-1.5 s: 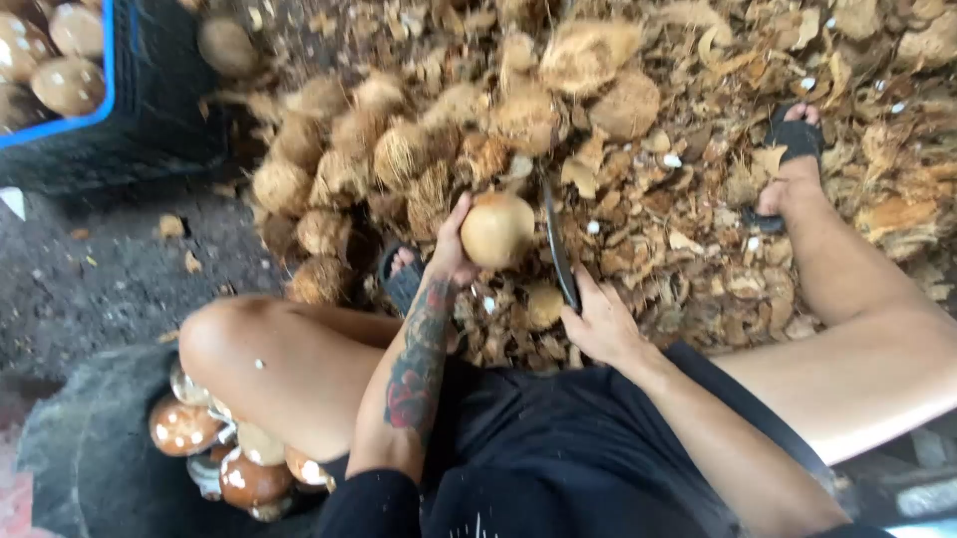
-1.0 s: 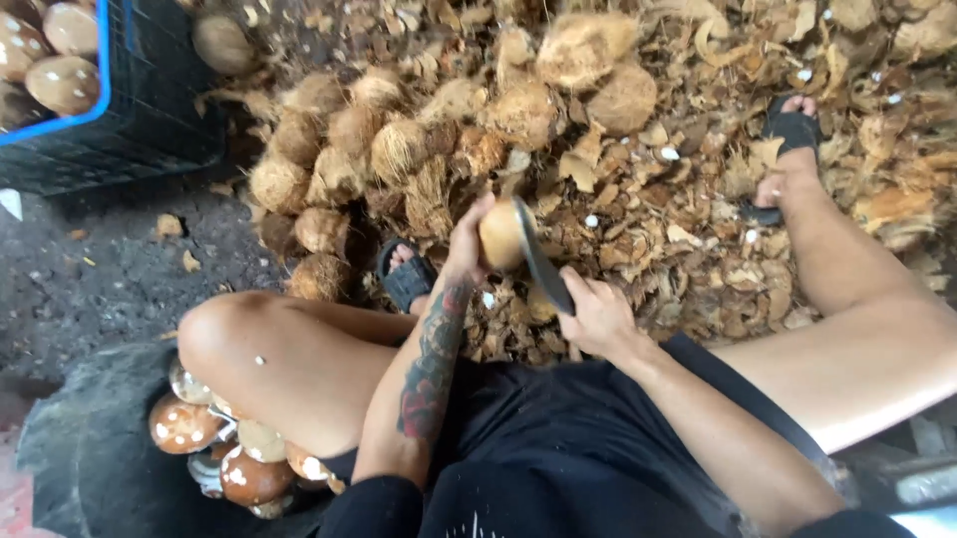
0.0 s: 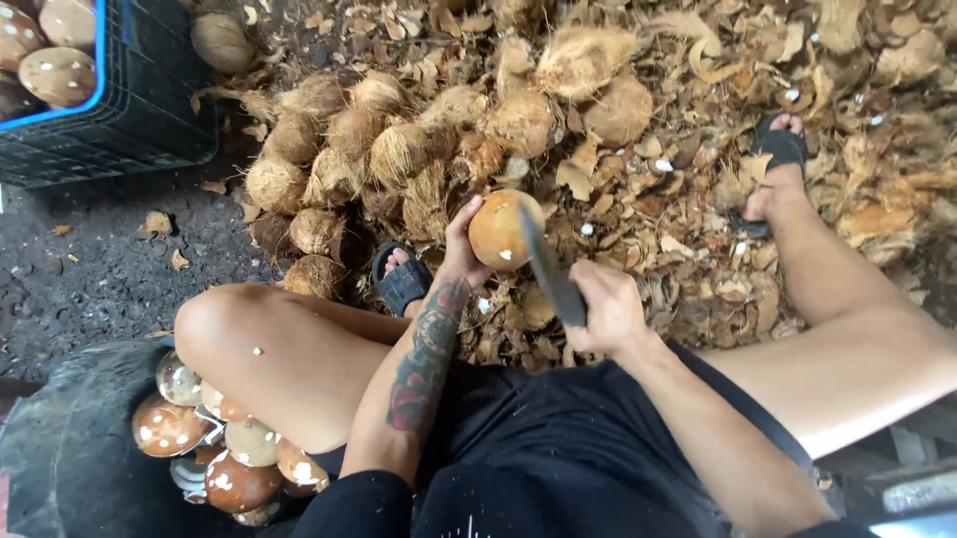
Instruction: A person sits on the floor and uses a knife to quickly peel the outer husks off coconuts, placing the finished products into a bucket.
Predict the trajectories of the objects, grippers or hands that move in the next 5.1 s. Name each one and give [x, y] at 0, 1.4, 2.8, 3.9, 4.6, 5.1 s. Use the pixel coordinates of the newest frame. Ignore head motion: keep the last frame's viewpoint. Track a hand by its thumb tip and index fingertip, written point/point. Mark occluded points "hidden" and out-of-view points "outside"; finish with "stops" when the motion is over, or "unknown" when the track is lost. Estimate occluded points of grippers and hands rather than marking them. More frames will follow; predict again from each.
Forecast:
large dark knife: [552, 276] [585, 263] [581, 265] [572, 254] [527, 258] [523, 235]
left hand: [472, 196]/[500, 198] [487, 208]/[500, 196] [473, 211]/[496, 207] [451, 195]/[497, 181] [490, 192]/[493, 213] [489, 200]/[480, 216]
right hand: [571, 295]/[567, 291] [576, 279]/[575, 288] [572, 287]/[579, 294] [570, 270]/[560, 266] [556, 288]/[548, 259] [538, 254]/[539, 237]

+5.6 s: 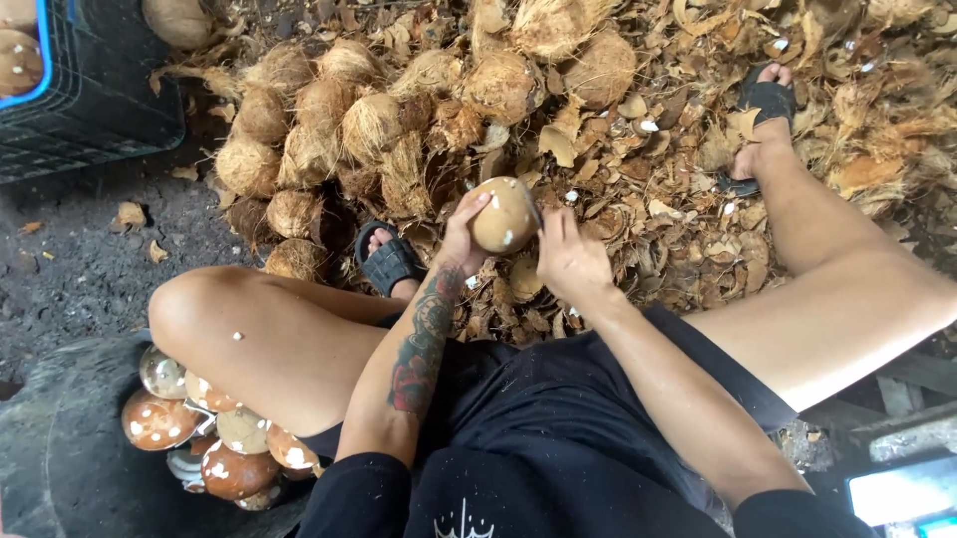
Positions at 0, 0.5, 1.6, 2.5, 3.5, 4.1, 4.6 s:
smooth shelled coconut: [502, 215] [498, 211] [485, 209] [496, 213] [477, 190] [481, 192] [483, 197]
large dark knife: [535, 214] [521, 214] [599, 150] [562, 146] [514, 203] [526, 200] [504, 200]
left hand: [490, 190]/[493, 183] [493, 201]/[492, 172] [433, 172]/[484, 176] [479, 222]/[501, 165] [450, 179]/[463, 166] [460, 184]/[471, 159] [467, 183]/[471, 168]
right hand: [558, 233]/[552, 212] [547, 253]/[543, 226] [596, 189]/[605, 171] [572, 190]/[575, 157] [548, 245]/[543, 218] [552, 231]/[544, 206] [536, 245]/[525, 215]

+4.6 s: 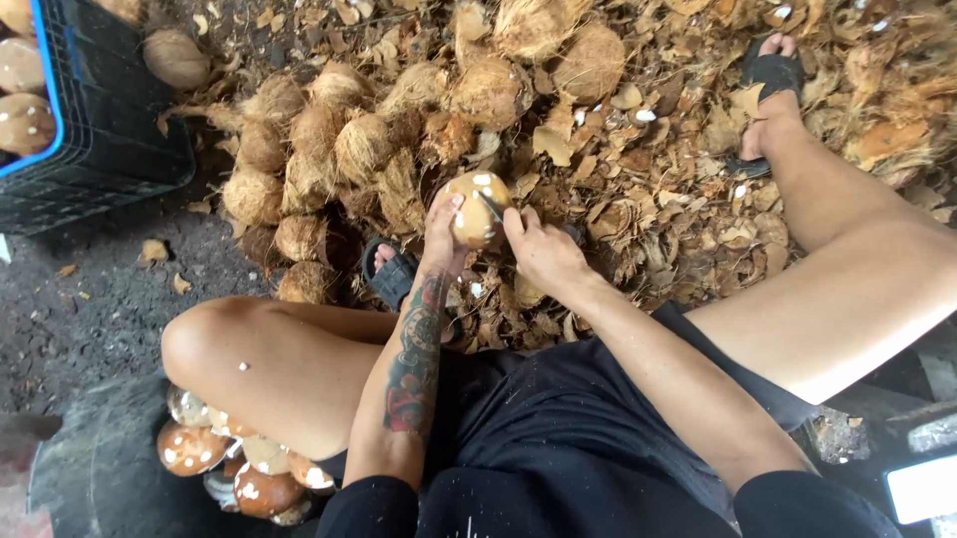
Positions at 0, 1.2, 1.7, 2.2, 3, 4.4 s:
smooth shelled coconut: [476, 209] [480, 210] [471, 222] [474, 203] [461, 190] [485, 212]
large dark knife: [496, 211] [501, 209] [547, 133] [504, 205] [592, 130] [518, 205]
left hand: [458, 197]/[462, 181] [463, 200]/[472, 184] [437, 227]/[469, 179] [474, 200]/[458, 169] [421, 187]/[444, 159] [460, 191]/[468, 185]
right hand: [533, 253]/[520, 224] [534, 235]/[521, 207] [555, 168]/[578, 128] [536, 246]/[520, 215] [581, 145]/[588, 139] [528, 247]/[521, 218]

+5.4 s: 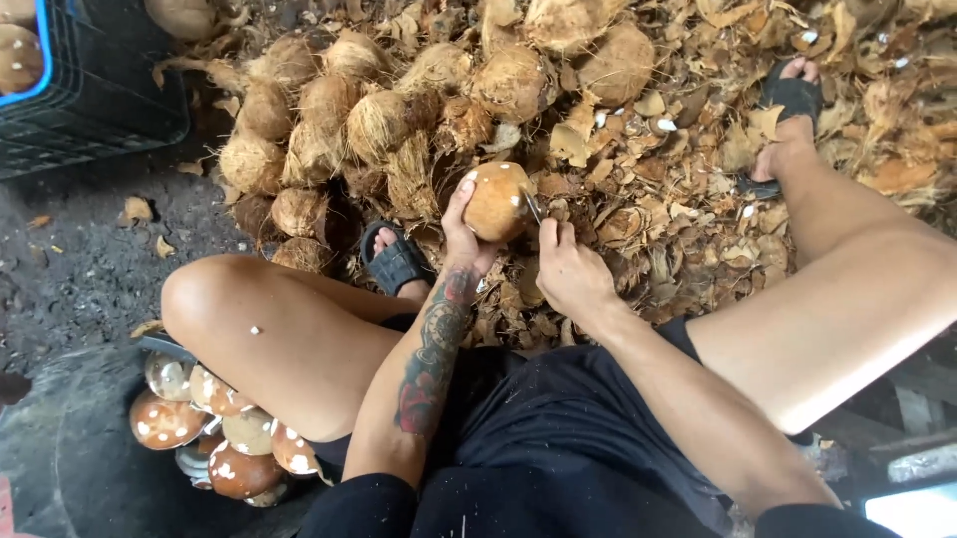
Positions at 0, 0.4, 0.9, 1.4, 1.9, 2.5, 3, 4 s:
large dark knife: [535, 211] [529, 211] [554, 195] [523, 204] [513, 201] [540, 152] [511, 202] [522, 200]
left hand: [467, 173]/[479, 167] [492, 182]/[483, 175] [453, 163]/[467, 156] [469, 169]/[483, 167] [460, 164]/[474, 158] [472, 191]/[482, 171] [479, 188]/[474, 165] [489, 190]/[482, 168]
right hand: [558, 265]/[556, 227] [551, 260]/[550, 231] [566, 228]/[567, 195] [544, 247]/[540, 215] [543, 238]/[536, 210] [553, 204]/[548, 170] [539, 243]/[530, 221] [543, 238]/[534, 213]

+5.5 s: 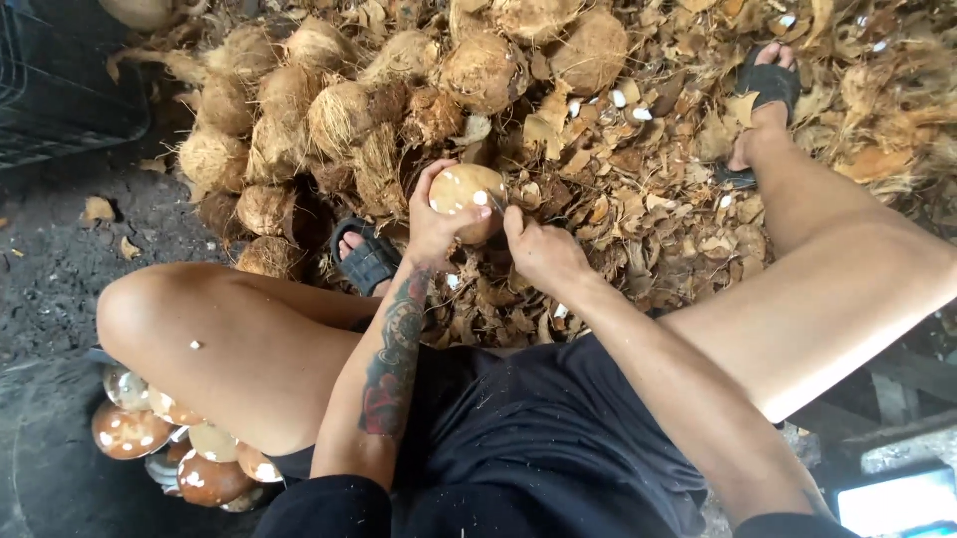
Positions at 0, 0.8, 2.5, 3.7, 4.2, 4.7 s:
smooth shelled coconut: [467, 202] [461, 200] [2, 460] [160, 504] stops
large dark knife: [501, 206] [497, 199] hidden hidden [551, 226] [551, 226]
hairy brown coconut: [269, 259] [269, 259] [269, 259] [269, 259] [175, 352] [229, 314]
left hand: [495, 217]/[455, 161] [490, 224]/[452, 160] outside outside [238, 322]/[213, 353] [252, 313]/[257, 325]
right hand: [524, 244]/[516, 218] [516, 237]/[510, 204] outside outside [151, 134]/[149, 129] [254, 71]/[240, 72]

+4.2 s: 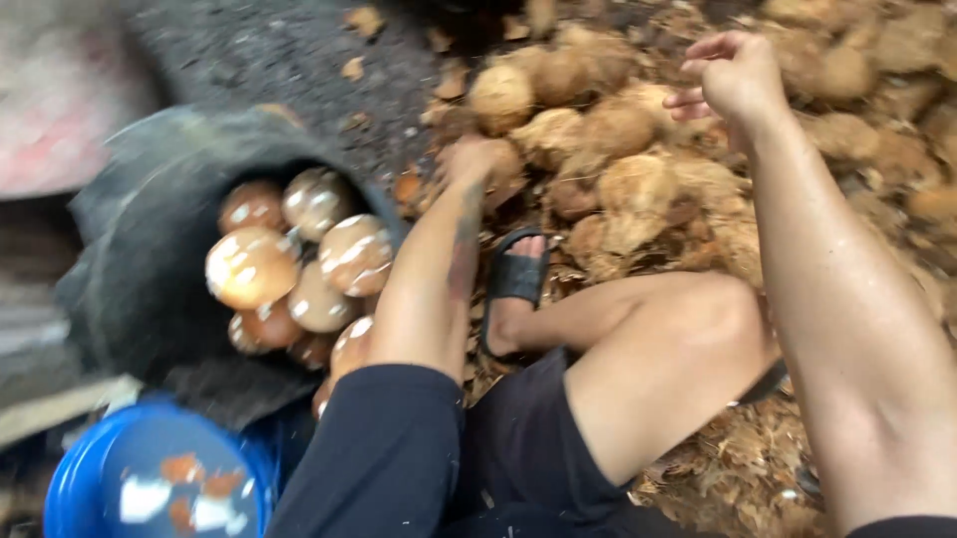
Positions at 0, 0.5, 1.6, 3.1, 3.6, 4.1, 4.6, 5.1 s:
hairy brown coconut: [456, 182] [491, 192] outside [733, 395] [761, 409] [772, 425] [736, 370] [740, 392]
tuft of coconut husk fiber: hidden hidden outside [817, 414] [910, 443] outside outside hidden
left hand: [490, 202]/[446, 198] [488, 197]/[479, 208] outside [755, 464]/[775, 382] [775, 480]/[825, 411] [828, 508]/[839, 437] [722, 378]/[766, 368] [752, 422]/[809, 387]
right hand: [692, 66]/[690, 57] [793, 104]/[778, 90] outside [811, 395]/[827, 415] outside/[910, 454] outside outside [828, 400]/[824, 412]

